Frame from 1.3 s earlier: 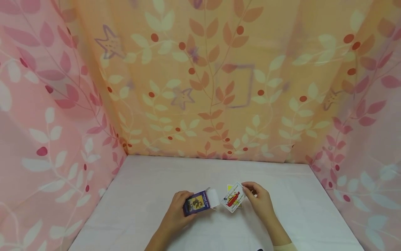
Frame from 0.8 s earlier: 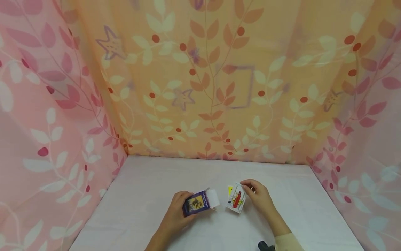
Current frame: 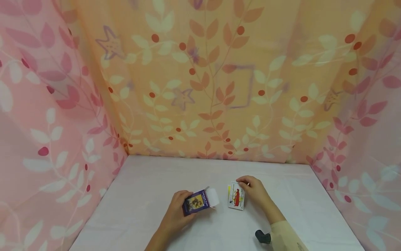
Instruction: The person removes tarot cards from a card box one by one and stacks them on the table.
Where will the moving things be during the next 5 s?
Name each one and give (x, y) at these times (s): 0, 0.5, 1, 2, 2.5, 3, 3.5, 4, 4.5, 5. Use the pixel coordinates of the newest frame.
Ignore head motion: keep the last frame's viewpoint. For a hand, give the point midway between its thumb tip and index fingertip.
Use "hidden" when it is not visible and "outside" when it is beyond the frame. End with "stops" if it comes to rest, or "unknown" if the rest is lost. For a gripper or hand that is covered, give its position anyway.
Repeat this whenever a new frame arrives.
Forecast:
right hand: (238, 184) (237, 183) (235, 184) (234, 185) (233, 184) (232, 186) (228, 189) (221, 193) (215, 198) (211, 202)

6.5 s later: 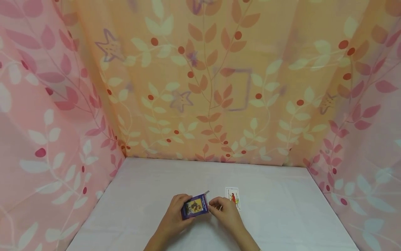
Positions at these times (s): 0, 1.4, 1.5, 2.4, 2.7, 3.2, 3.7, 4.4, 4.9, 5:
white tarot card with blue figure and red wings: hidden (210, 201) (210, 201) (213, 198) (214, 197) (216, 196) (220, 196) (225, 195) (230, 197) (230, 198)
right hand: (207, 208) (212, 203) (212, 203) (220, 197) (223, 196) (227, 194) (230, 192) (235, 190) (239, 189) (239, 189)

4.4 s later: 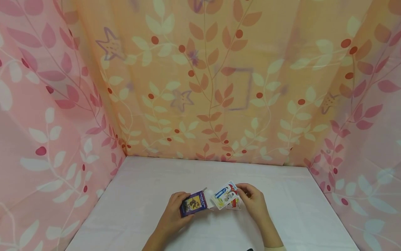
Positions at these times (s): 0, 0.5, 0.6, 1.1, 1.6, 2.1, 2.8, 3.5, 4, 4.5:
white tarot card with blue figure and red wings: (226, 195) (230, 197) (230, 197) (234, 197) (236, 197) (236, 197) (235, 197) stops

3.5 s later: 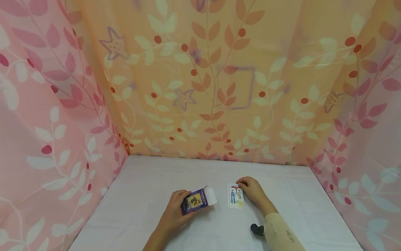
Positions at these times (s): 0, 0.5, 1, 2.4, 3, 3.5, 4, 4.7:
right hand: (238, 185) (237, 186) (237, 186) (236, 186) (234, 188) (226, 194) (220, 199) (214, 203)

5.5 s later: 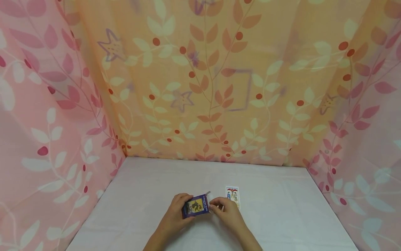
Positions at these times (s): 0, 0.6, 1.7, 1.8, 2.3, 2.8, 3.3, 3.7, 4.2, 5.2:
dark blue card with white text: hidden hidden (208, 202) (208, 202) (208, 200) (210, 198) (212, 196) (214, 196) (217, 195) (221, 190)
right hand: (208, 207) (208, 208) (209, 206) (209, 205) (212, 202) (216, 198) (220, 195) (224, 194) (229, 192) (233, 184)

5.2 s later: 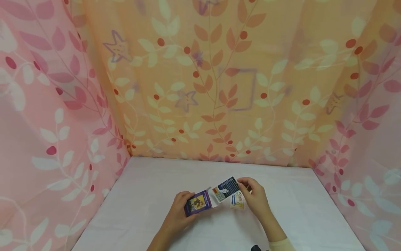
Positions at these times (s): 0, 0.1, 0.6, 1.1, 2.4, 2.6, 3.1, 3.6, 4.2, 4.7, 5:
dark blue card with white text: (226, 190) (226, 189) (231, 187) (233, 189) (236, 193) (236, 193) (236, 196) stops

